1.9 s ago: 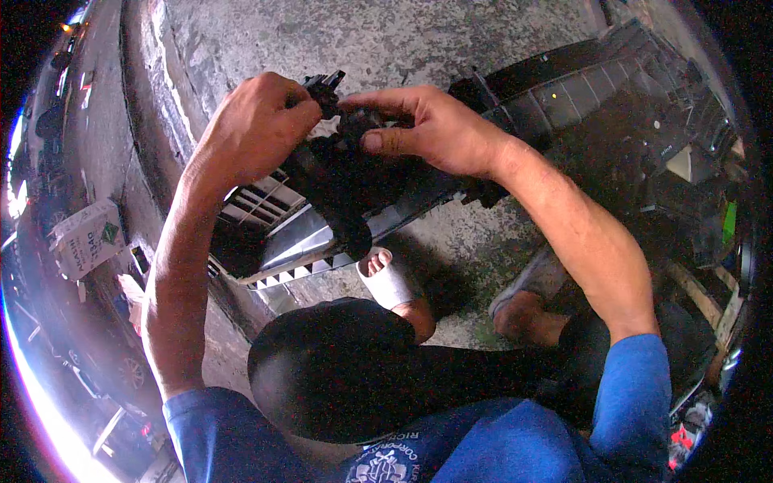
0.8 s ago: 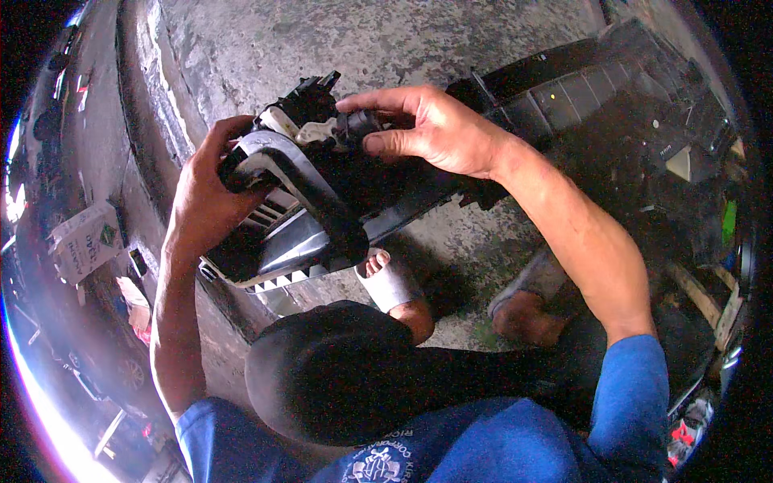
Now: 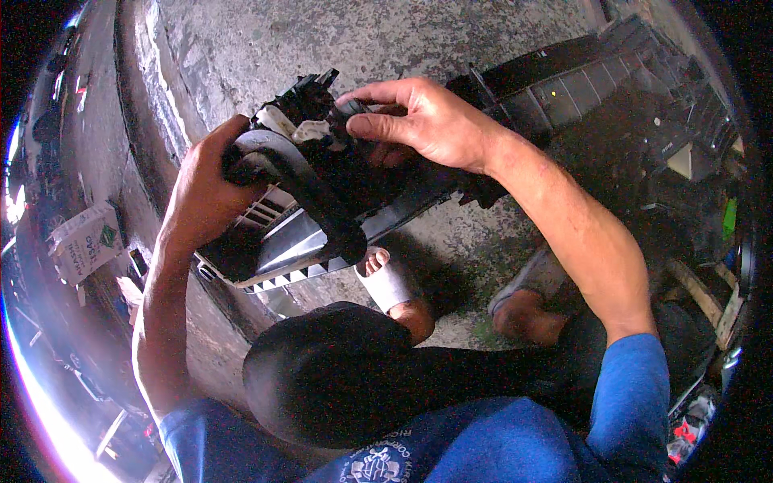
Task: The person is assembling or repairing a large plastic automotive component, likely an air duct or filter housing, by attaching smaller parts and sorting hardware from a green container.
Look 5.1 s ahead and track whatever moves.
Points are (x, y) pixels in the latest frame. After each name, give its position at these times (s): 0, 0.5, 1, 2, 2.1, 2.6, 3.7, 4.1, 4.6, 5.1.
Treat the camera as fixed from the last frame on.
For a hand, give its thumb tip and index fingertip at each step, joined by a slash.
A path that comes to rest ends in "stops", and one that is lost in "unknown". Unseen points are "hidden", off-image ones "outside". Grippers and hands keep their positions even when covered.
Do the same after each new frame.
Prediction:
right hand: (352, 131)/(339, 115) (355, 147)/(339, 114) (352, 135)/(338, 112) (353, 133)/(344, 113) (357, 138)/(344, 115) (372, 156)/(340, 119) (376, 152)/(338, 117) (375, 140)/(342, 122) (373, 126)/(342, 113) (357, 113)/(343, 118)

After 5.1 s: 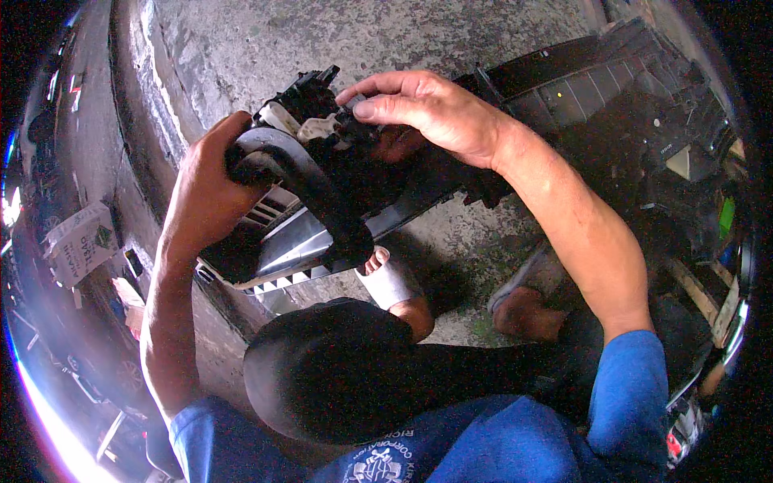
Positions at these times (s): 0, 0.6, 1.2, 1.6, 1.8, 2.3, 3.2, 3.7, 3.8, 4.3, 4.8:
large black plastic air duct housing: (341, 194) (337, 192) (342, 188) (350, 192) (348, 192) (342, 194) (330, 221) (326, 214) (330, 201) (367, 169) (361, 169)
small black actuator motor: (356, 120) (352, 120) (363, 103) (364, 114) (361, 113) (353, 122) (339, 155) (342, 139) (348, 119) (388, 85) (386, 87)
left hand: (265, 171)/(252, 131) (261, 172)/(253, 132) (279, 144)/(269, 95) (300, 135)/(284, 113) (291, 122)/(277, 107) (289, 116)/(275, 104) (275, 181)/(266, 137) (249, 183)/(239, 133) (254, 165)/(248, 118) (277, 119)/(262, 82) (281, 128)/(278, 87)
right hand: (360, 110)/(345, 116) (353, 132)/(343, 115) (370, 90)/(347, 90) (363, 106)/(344, 104) (362, 110)/(341, 109) (353, 122)/(334, 114) (340, 172)/(322, 148) (344, 146)/(326, 126) (349, 122)/(340, 115) (385, 73)/(366, 75) (387, 84)/(365, 78)

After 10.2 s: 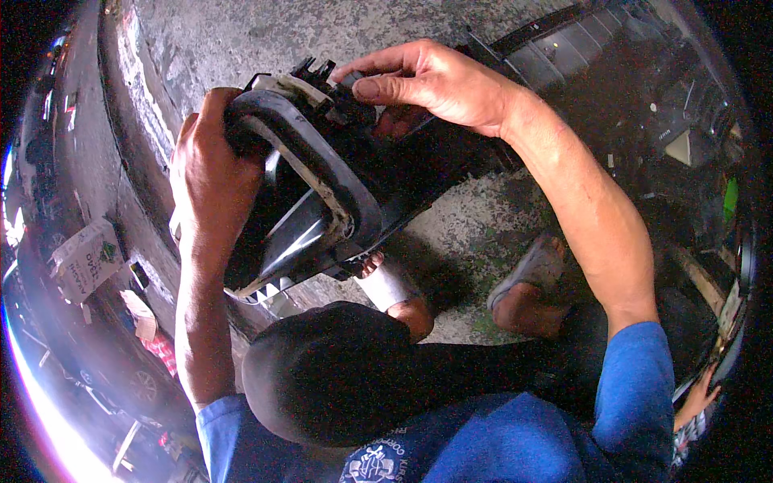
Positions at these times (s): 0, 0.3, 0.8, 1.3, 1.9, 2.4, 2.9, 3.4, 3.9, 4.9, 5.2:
left hand: (256, 135)/(239, 98) (240, 170)/(223, 125) (362, 250)/(319, 176) (353, 234)/(329, 186) (351, 236)/(327, 189) (355, 237)/(329, 188) (359, 238)/(329, 186) (358, 241)/(331, 182) (356, 243)/(328, 181) (361, 243)/(331, 183) (351, 239)/(332, 179)

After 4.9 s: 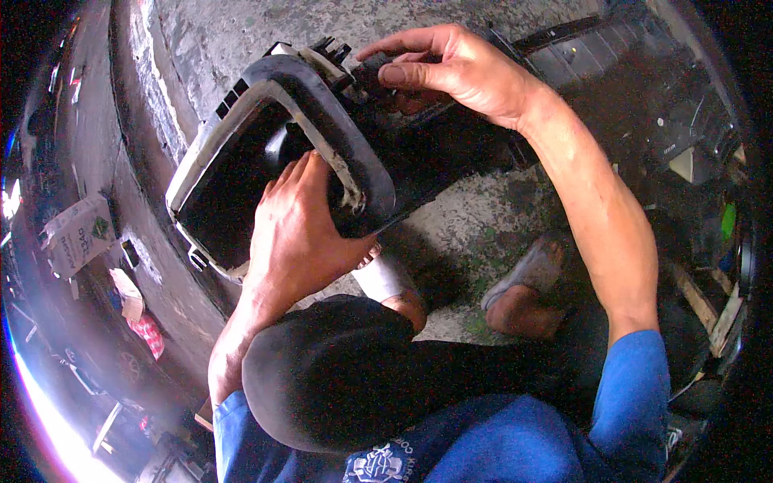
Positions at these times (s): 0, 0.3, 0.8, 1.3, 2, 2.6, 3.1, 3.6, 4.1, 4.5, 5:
left hand: (366, 226)/(341, 162) (356, 221)/(342, 158) (364, 223)/(337, 160) (366, 223)/(343, 157) (344, 228)/(330, 161) (240, 152)/(240, 102) (238, 143)/(240, 93) (245, 138)/(245, 97) (245, 140)/(245, 93) (249, 134)/(248, 93) (250, 133)/(246, 95)
right hand: (385, 76)/(359, 63) (382, 72)/(362, 64) (376, 66)/(355, 64) (374, 65)/(349, 75) (374, 71)/(357, 69) (370, 73)/(359, 75) (373, 72)/(357, 74) (365, 72)/(353, 70) (374, 71)/(359, 67) (370, 70)/(352, 62) (384, 67)/(365, 60)

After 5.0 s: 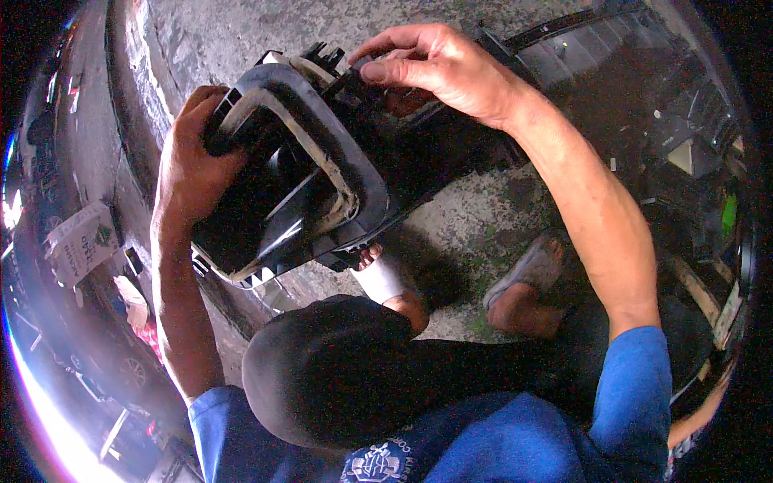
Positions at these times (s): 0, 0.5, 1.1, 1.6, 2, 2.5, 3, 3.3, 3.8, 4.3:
right hand: (372, 73)/(354, 66) (358, 90)/(338, 72) (350, 90)/(339, 88) (338, 119)/(336, 80) (347, 103)/(336, 81) (368, 61)/(346, 69) (350, 91)/(348, 91) (362, 55)/(346, 76) (353, 52)/(353, 78) (358, 69)/(342, 73)

